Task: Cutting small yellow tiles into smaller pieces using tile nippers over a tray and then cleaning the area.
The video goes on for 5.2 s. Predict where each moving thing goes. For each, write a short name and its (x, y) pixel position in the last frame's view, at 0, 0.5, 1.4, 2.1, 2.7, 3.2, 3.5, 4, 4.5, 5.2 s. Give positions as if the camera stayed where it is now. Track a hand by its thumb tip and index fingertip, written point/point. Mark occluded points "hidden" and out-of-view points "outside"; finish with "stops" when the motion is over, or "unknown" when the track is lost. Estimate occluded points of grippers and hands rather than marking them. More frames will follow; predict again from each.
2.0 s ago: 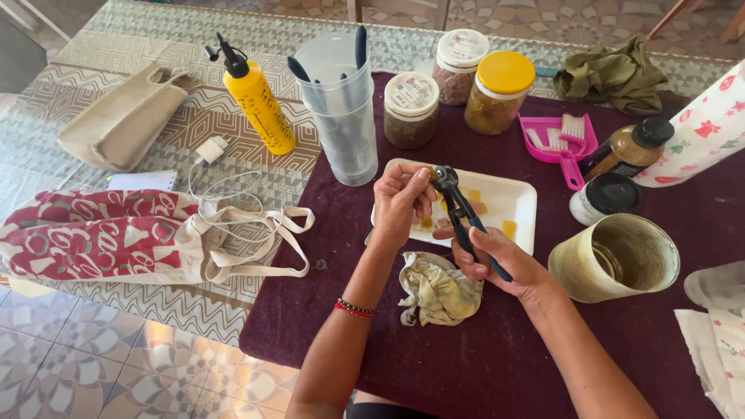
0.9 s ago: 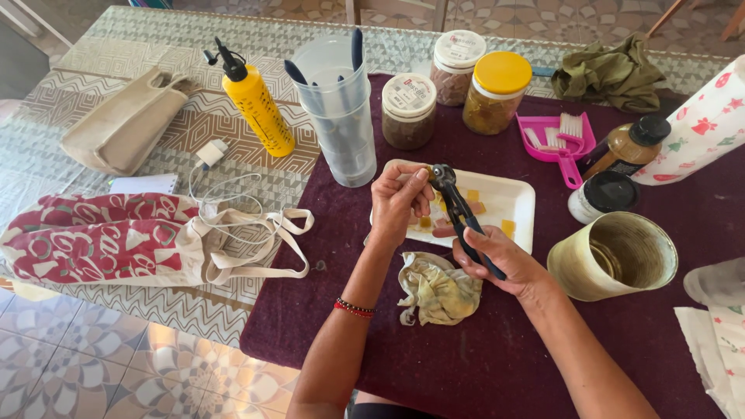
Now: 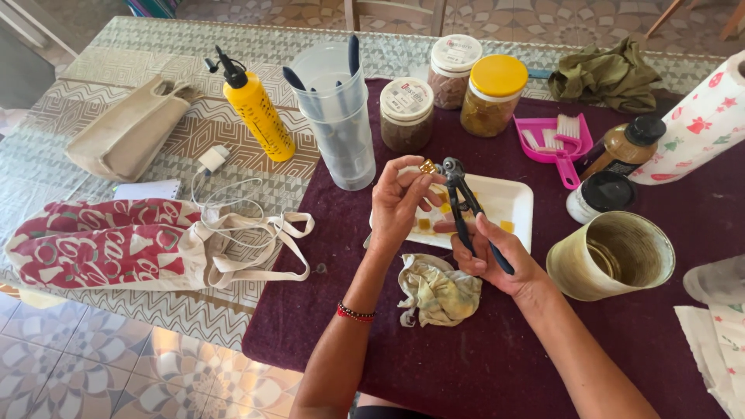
right hand: (480, 212)/(442, 226) (472, 220)/(444, 246) (470, 220)/(460, 250) (467, 218)/(459, 253) (485, 211)/(447, 228) (485, 214)/(444, 228) (480, 220)/(440, 235) (476, 222)/(443, 235) (471, 220)/(456, 249) (493, 209)/(447, 219)

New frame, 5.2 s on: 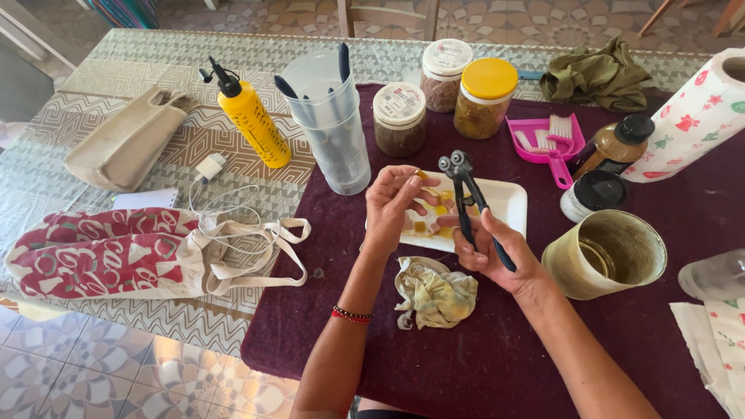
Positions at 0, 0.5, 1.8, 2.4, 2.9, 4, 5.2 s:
black wheeled tile nippers: (469, 197) (461, 201) (453, 208) (472, 197) (481, 188) (487, 187) (493, 183)
small amber tile: (421, 175) (423, 176) (424, 178) (401, 165) hidden hidden hidden
left hand: (417, 179)/(416, 173) (421, 181)/(415, 170) (422, 183)/(416, 173) (398, 171)/(396, 160) (408, 218)/(414, 204) (428, 189)/(426, 163) (420, 191)/(428, 183)
right hand: (486, 210)/(441, 221) (479, 217)/(436, 224) (471, 223)/(432, 232) (486, 203)/(441, 215) (493, 206)/(450, 207) (493, 205)/(455, 204) (496, 202)/(463, 201)

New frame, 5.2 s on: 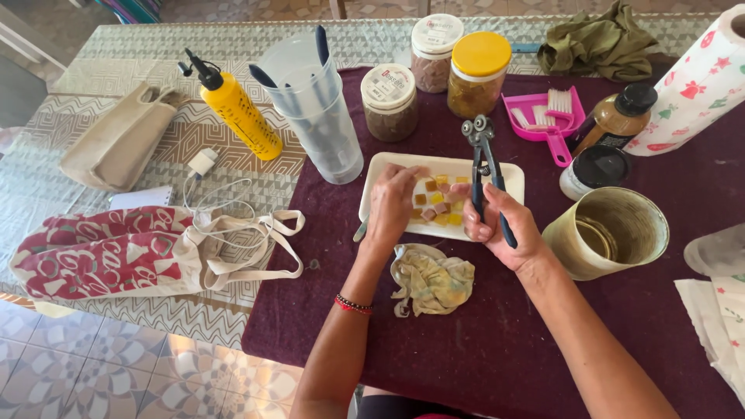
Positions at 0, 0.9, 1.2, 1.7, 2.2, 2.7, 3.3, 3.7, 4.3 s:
black wheeled tile nippers: (485, 168) (485, 168) (485, 167) (479, 171) (501, 164) (500, 165) (512, 160) (467, 181) (448, 195)
small yellow tile: hidden hidden hidden hidden (460, 193) (462, 196) (464, 194) (430, 176) (421, 169)
left hand: (412, 179)/(420, 170) (426, 202)/(434, 201) (407, 176)/(414, 166) (426, 209)/(425, 204) (455, 198)/(454, 184) (456, 199)/(435, 161) (458, 195)/(458, 187) (425, 179)/(424, 166) (415, 173)/(413, 163)
right hand: (488, 186)/(455, 187) (486, 187)/(454, 188) (487, 185)/(455, 187) (477, 192)/(448, 191) (469, 192)/(474, 185) (466, 196)/(476, 185) (471, 196)/(484, 180) (472, 217)/(457, 219) (458, 230)/(441, 228)

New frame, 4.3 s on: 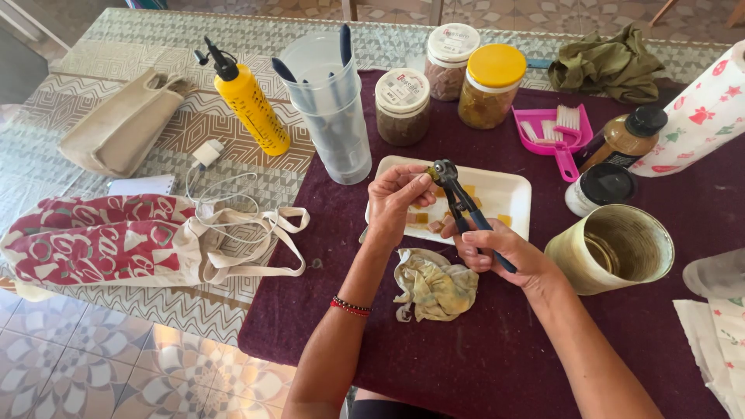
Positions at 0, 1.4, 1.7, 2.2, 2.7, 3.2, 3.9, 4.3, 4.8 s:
right hand: (467, 237)/(449, 234) (467, 221)/(444, 238) (468, 224)/(438, 232) (461, 228)/(438, 232) (469, 221)/(436, 229) (476, 212)/(434, 225) (474, 218)/(434, 226) stops

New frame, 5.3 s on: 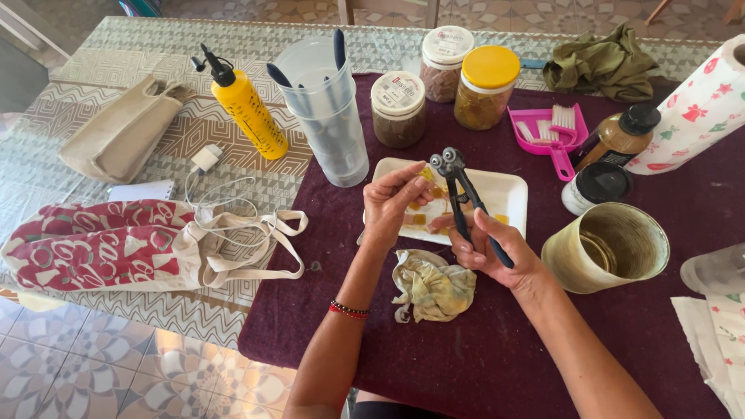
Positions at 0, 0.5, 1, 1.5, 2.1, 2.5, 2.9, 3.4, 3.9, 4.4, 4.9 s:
black wheeled tile nippers: (463, 193) (462, 195) (462, 195) (481, 185) (508, 173) (499, 177) (497, 178) (482, 181) (483, 183) (482, 183) (506, 177)
small yellow square tile: hidden hidden hidden hidden hidden hidden hidden (434, 164) (436, 160) (440, 163) (428, 182)
left hand: (422, 181)/(422, 164) (421, 181)/(418, 156) (414, 178)/(412, 150) (407, 171)/(412, 157) (439, 206)/(454, 171) (438, 197)/(447, 189) (447, 190)/(449, 185) (430, 169)/(427, 153) (431, 169)/(430, 151) (440, 175)/(410, 135) (431, 192)/(435, 178)
right hand: (478, 207)/(434, 219) (475, 210)/(434, 221) (475, 211)/(435, 222) (484, 205)/(455, 205) (491, 198)/(477, 188) (483, 201)/(471, 193) (483, 202)/(470, 195) (476, 209)/(459, 203) (477, 210)/(458, 204) (475, 210)/(457, 204) (488, 199)/(479, 193)

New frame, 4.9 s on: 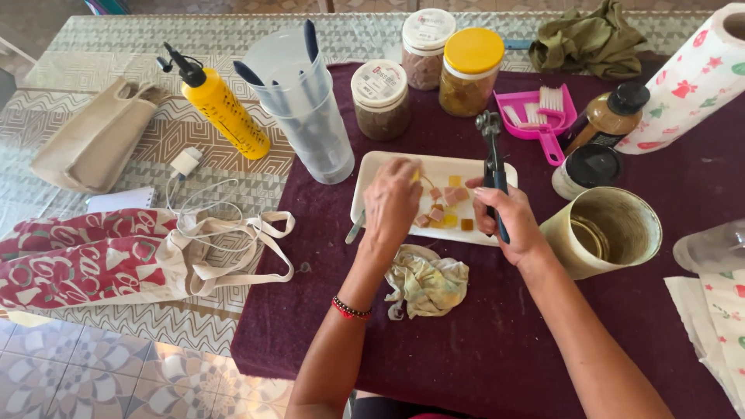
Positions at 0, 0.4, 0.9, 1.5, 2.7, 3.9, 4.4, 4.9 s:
small yellow square tile: (416, 176) (404, 181) (390, 187) stops
small pale tile: hidden hidden hidden hidden hidden (444, 174) (426, 171) hidden
left hand: (420, 185)/(423, 171) (414, 198)/(418, 199) (437, 220)/(433, 210) (431, 175)/(419, 147) (449, 205)/(462, 197) (440, 170)/(444, 172) (427, 173)/(425, 166) (449, 186)/(444, 182)

